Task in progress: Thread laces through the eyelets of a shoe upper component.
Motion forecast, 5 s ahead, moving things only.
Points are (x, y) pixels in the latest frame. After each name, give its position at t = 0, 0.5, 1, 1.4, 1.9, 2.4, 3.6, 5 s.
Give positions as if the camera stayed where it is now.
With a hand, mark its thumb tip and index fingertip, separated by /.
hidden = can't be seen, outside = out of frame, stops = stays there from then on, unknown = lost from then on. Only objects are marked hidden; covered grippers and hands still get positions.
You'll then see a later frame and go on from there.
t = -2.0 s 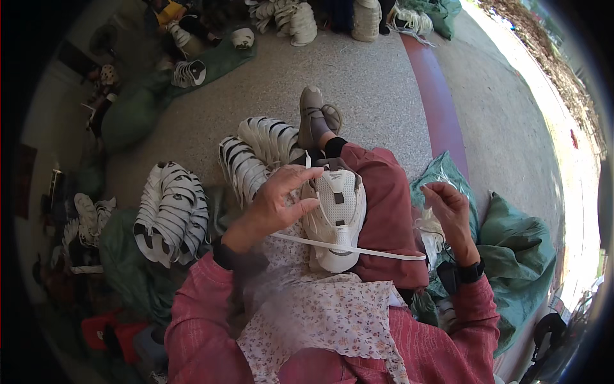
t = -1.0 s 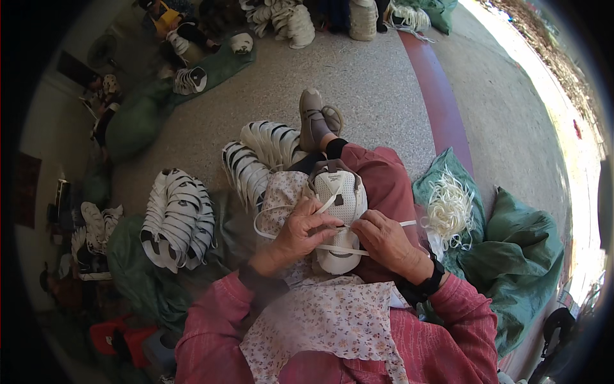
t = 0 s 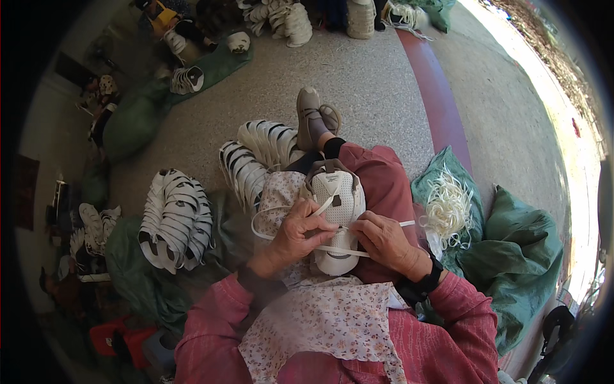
flat white shoelace: (341, 251) (342, 250) (407, 228) (408, 225) (397, 223) (274, 206) (313, 226) (352, 214)
left hand: (331, 238)/(334, 227) (332, 236)/(335, 225) (313, 234)/(314, 225) (313, 231)/(315, 224) (314, 228)/(312, 225) (187, 186)/(195, 181) (178, 217)/(182, 207) (151, 246)/(161, 249)
right hand: (357, 235)/(355, 228) (354, 231)/(351, 226) (339, 234)/(342, 224) (345, 241)/(343, 227) (334, 234)/(328, 217) (324, 236)/(322, 211) (384, 242)/(386, 246) (520, 244)/(516, 239)

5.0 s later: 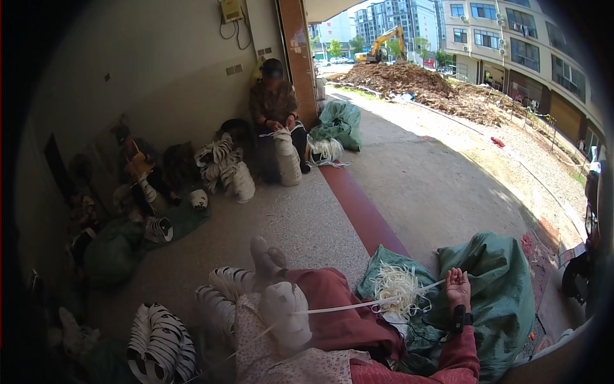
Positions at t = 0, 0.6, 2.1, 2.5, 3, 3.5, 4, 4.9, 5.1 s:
flat white shoelace: (305, 312) (305, 312) (292, 313) (295, 316) (299, 316) (299, 315) (305, 316) (296, 314) (298, 315)
left hand: (145, 356)/(154, 362) (145, 358)/(154, 364) (239, 307)/(239, 309) (289, 309)/(289, 307) (294, 311)/(294, 308) (292, 314)/(293, 311) (292, 318)/(295, 312) (297, 310)/(300, 308) (299, 308)/(299, 306)
right hand: (466, 270)/(462, 270) (458, 275)/(456, 273) (349, 273)/(348, 276) (311, 314)/(311, 313) (308, 315)/(310, 316) (303, 313)/(305, 309) (311, 312)/(302, 296) (307, 310)/(307, 302) (308, 314)/(307, 303)

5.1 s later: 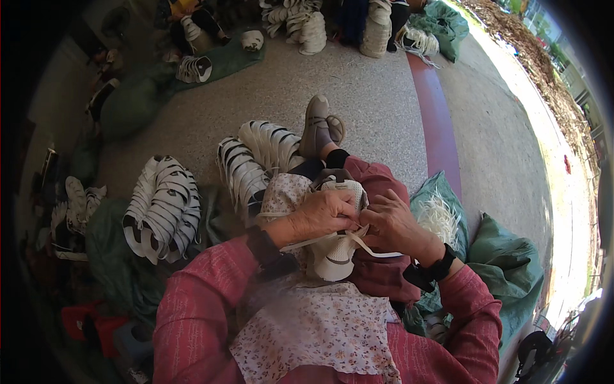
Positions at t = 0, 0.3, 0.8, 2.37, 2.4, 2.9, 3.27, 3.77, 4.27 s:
flat white shoelace: (349, 234) (345, 233) (338, 228) (358, 231) (359, 229) (360, 226) (357, 226) (358, 230) (341, 230)
left hand: (355, 226)/(356, 221) (290, 137)/(293, 137) (305, 219)/(310, 221) (327, 226)/(322, 229) (328, 226)/(322, 229) (329, 220)/(323, 222) (327, 225)/(320, 225) (328, 227)/(323, 225) (319, 225)/(318, 223)
right hand: (362, 237)/(367, 223) (362, 242)/(363, 226) (362, 241)/(359, 222) (418, 221)/(413, 223) (417, 221)/(414, 220) (405, 213)/(410, 195) (397, 221)/(407, 197) (384, 246)/(377, 216) (377, 224)/(371, 213)

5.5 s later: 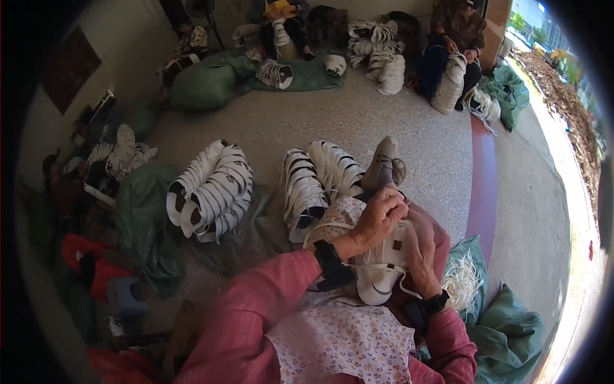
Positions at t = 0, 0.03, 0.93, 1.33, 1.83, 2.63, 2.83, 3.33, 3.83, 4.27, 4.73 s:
left hand: (407, 211)/(405, 210) (407, 211)/(404, 210) (397, 210)/(395, 212) (397, 208)/(394, 211) (395, 209)/(392, 212) (396, 209)/(393, 212) (397, 208)/(394, 210) (397, 210)/(394, 210) stops
right hand: (407, 233)/(412, 214) (411, 229)/(413, 212) (401, 215)/(399, 207) (396, 221)/(398, 206) (401, 218)/(398, 209) (399, 220)/(398, 210) (399, 221)/(399, 209) (399, 221)/(398, 210) (398, 224)/(399, 213) (399, 223)/(399, 210) (396, 228)/(397, 213)

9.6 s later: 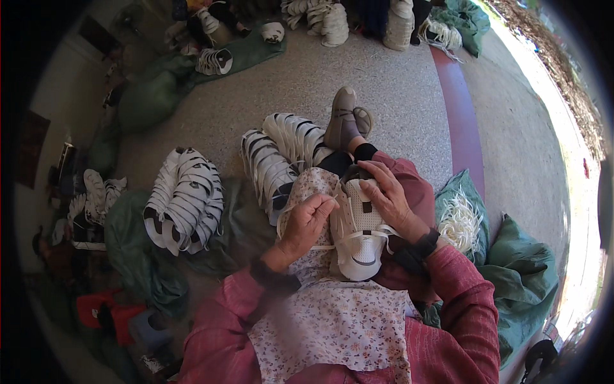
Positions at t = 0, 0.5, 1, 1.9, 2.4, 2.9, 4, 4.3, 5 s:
white mesh shoe upper: (359, 227) (358, 228) (359, 226) (359, 240) (358, 235) stops
flat white shoelace: (366, 233) (364, 234) (362, 232) (385, 248) (386, 239) (388, 244) (384, 226) (371, 240) (355, 251)
left hand: (327, 200)/(331, 204) (345, 238)/(339, 245) (345, 233)/(337, 236) (344, 236)/(347, 215) (347, 239)/(344, 223) (351, 234)/(340, 223) (377, 230)/(378, 225) (349, 204)/(362, 200) (170, 160)/(176, 131)
right hand: (364, 184)/(363, 163) (364, 184)/(361, 167) (363, 182)/(360, 166) (362, 225)/(361, 221) (357, 225)/(353, 221) (360, 215)/(361, 211) (402, 230)/(401, 232) (447, 241)/(440, 255) (492, 200)/(491, 187)

